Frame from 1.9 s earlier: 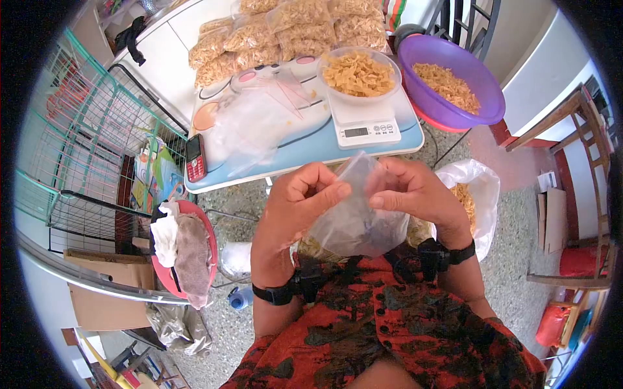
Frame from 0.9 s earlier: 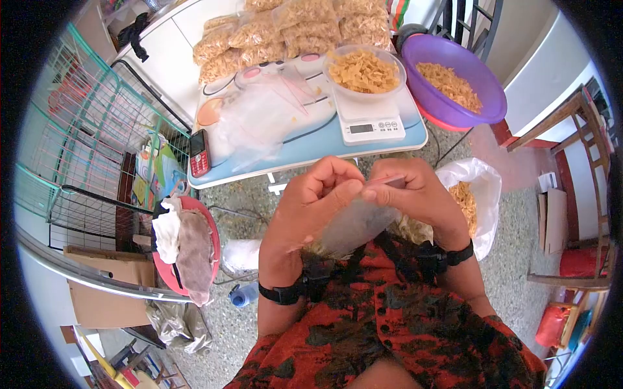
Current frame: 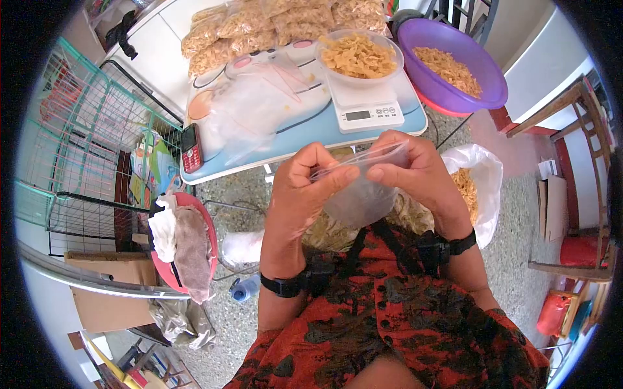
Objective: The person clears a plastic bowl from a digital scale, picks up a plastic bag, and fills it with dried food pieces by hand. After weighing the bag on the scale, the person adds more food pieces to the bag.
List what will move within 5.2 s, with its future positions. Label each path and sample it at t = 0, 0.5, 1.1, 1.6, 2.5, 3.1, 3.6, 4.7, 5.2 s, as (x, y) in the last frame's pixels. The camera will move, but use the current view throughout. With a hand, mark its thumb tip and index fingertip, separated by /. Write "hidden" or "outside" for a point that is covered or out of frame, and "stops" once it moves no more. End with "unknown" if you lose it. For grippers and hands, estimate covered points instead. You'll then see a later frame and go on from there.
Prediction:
clear plastic zip bag: (360, 191) (362, 185) (346, 177) (347, 175) (348, 168) (321, 156) (315, 156) (300, 167) (281, 165)
left hand: (354, 172)/(335, 177) (359, 180)/(345, 173) (319, 158)/(320, 160) (337, 166)/(338, 171) (344, 172)/(338, 165) (284, 137)/(287, 138) (289, 142)/(284, 142) (292, 153)/(292, 159) (250, 130)/(260, 145)
right hand: (371, 170)/(377, 165) (370, 171)/(375, 170) (387, 158)/(387, 157) (353, 173)/(358, 179) (351, 164)/(352, 176) (353, 161)/(351, 156) (351, 162)/(338, 135) (309, 182)/(301, 164) (302, 199)/(309, 186)

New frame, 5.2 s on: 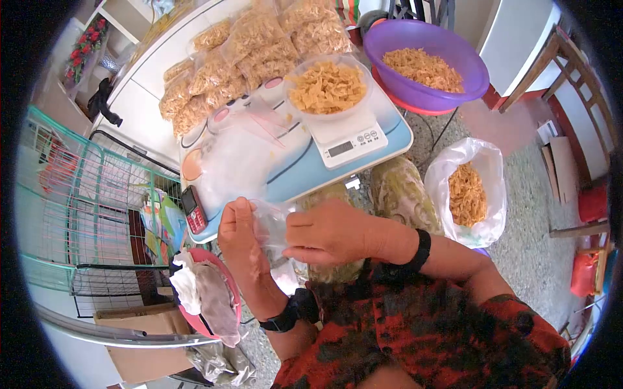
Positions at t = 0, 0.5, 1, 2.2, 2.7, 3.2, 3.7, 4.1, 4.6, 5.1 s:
clear plastic zip bag: (272, 226) (224, 171) (267, 136) (263, 135) (268, 138) (265, 139) (266, 137) (272, 135) (256, 151) (252, 156)
handful of dried yellow food strips: hidden hidden hidden hidden hidden (312, 68) (321, 41) (272, 84) (248, 139) hidden
left hand: (236, 198)/(250, 209) (194, 161)/(203, 165) (249, 124)/(257, 127) (245, 125)/(255, 126) (250, 127)/(260, 128) (250, 128)/(260, 130) (250, 130)/(260, 131) (253, 126)/(264, 127) (231, 136)/(242, 134) (237, 144)/(247, 143)
right hand: (297, 254)/(301, 241) (362, 98)/(357, 84) (321, 104)/(293, 88) (314, 73)/(317, 63) (315, 91)/(305, 61) (311, 75)/(309, 61) (320, 38)/(317, 36) (274, 85)/(269, 75) (258, 141)/(254, 133) (260, 159)/(268, 155)

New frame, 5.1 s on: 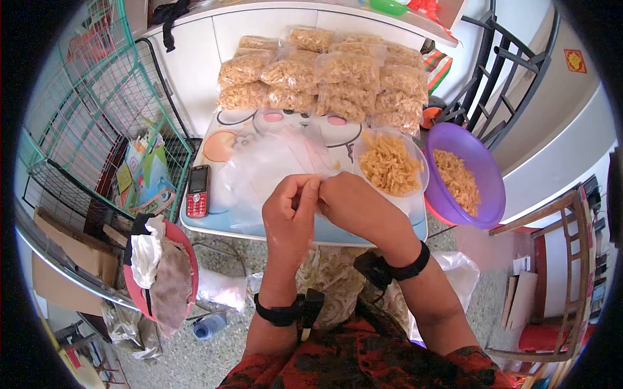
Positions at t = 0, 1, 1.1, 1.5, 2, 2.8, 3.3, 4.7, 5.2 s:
clear plastic zip bag: (319, 199) (305, 191) (303, 195) (312, 188) (313, 187) (317, 190) (322, 190) stops
handful of dried yellow food strips: hidden hidden (306, 200) (315, 189) (316, 188) (320, 191) (323, 190) stops
left hand: (314, 180)/(319, 182) (288, 176)/(293, 180) (285, 175)/(290, 179) (290, 170)/(295, 174) (292, 170)/(295, 173) (297, 174)/(302, 177) (303, 174)/(307, 177) stops
right hand: (318, 201)/(324, 200) (307, 216)/(303, 208) (327, 197)/(325, 187) (401, 149)/(405, 148) (385, 153)/(391, 146) (410, 157)/(413, 152) (398, 162)/(413, 155) (441, 126)/(434, 120) (430, 127)/(427, 125)

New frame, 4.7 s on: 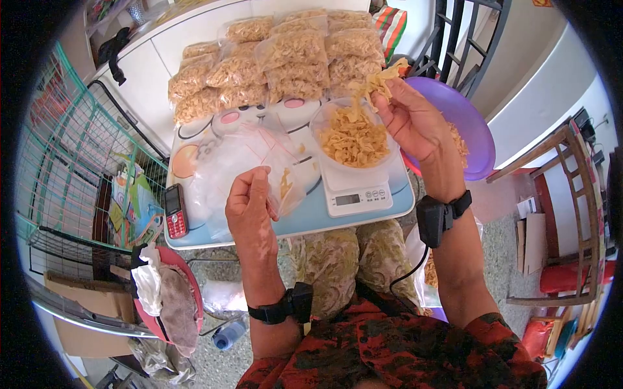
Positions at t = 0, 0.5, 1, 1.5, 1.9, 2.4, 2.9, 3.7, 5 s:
clear plastic zip bag: (283, 182) (282, 181) (287, 193) (278, 203) (271, 199) (267, 194) (243, 195) (240, 194) (260, 189)
handful of dried yellow food strips: (378, 83) (370, 87) (268, 166) (282, 198) (271, 198) (269, 197) (267, 213) (237, 196) hidden
left hand: (258, 170)/(266, 171) (258, 171)/(265, 170) (256, 173)/(267, 172) (261, 176)/(269, 176) (249, 179)/(256, 178) (239, 178)/(248, 178) (192, 188)/(204, 202) (222, 186)/(221, 182) (242, 174)/(243, 172)
right hand: (393, 81)/(384, 77) (380, 85)/(377, 84) (280, 160)/(273, 150) (289, 196)/(287, 188) (278, 200)/(271, 187) (274, 181)/(258, 168) (262, 163)/(269, 161) (271, 183)/(276, 167) (345, 127)/(352, 107)

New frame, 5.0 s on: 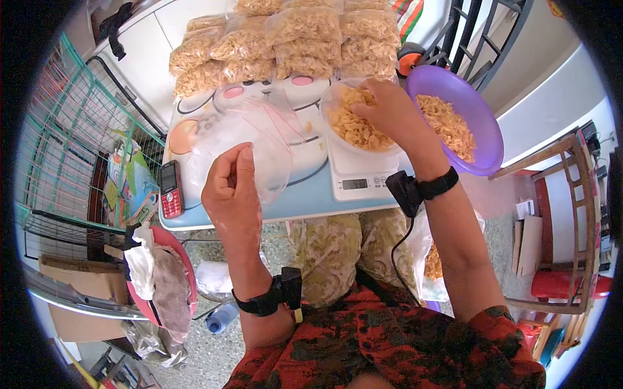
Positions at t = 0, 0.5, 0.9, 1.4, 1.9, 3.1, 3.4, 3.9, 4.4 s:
clear plastic zip bag: (265, 167) (262, 167) (264, 168) (265, 167) (265, 166) (283, 171) (281, 167) (268, 181) (263, 171)
handful of dried yellow food strips: hidden hidden hidden hidden (387, 97) (277, 145) (274, 163) (270, 191) (263, 171)
left hand: (246, 151)/(246, 148) (242, 151)/(245, 148) (244, 154)/(246, 151) (245, 152)/(247, 148) (246, 151)/(248, 149) (260, 138)/(265, 130) (262, 138)/(267, 131) (252, 152)/(251, 152) (241, 142)/(243, 145)
right hand: (358, 108)/(367, 87) (367, 102)/(371, 93) (389, 96)/(389, 89) (374, 124)/(361, 94) (379, 98)/(381, 92) (293, 146)/(294, 138) (290, 160)/(295, 155) (272, 162)/(282, 159) (283, 163)/(272, 159)

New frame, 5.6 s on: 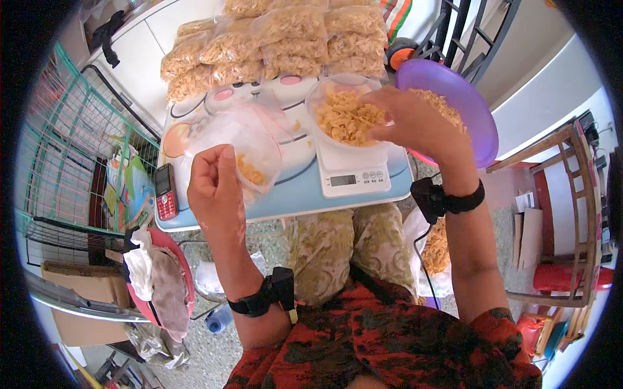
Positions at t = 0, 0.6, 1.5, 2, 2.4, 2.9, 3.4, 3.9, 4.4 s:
clear plastic zip bag: (253, 161) (261, 160) (259, 164) (260, 164) (262, 161) (272, 159) (274, 160) (275, 164) (274, 172)
handful of dried yellow food strips: hidden hidden hidden hidden (366, 86) (364, 68) (365, 76) (317, 110) (268, 147)
left hand: (226, 147)/(229, 151) (236, 147)/(238, 148) (234, 150)/(238, 152) (236, 151)/(239, 151) (237, 150)/(241, 152) (245, 147)/(251, 147) (249, 149)/(254, 150) stops
right hand: (376, 130)/(366, 101) (372, 113)/(369, 101) (373, 116)/(364, 92) (359, 116)/(355, 98) (375, 87)/(374, 84) (384, 67)/(379, 62) (384, 72)/(381, 66) (353, 98)/(334, 87) (273, 154)/(274, 143)

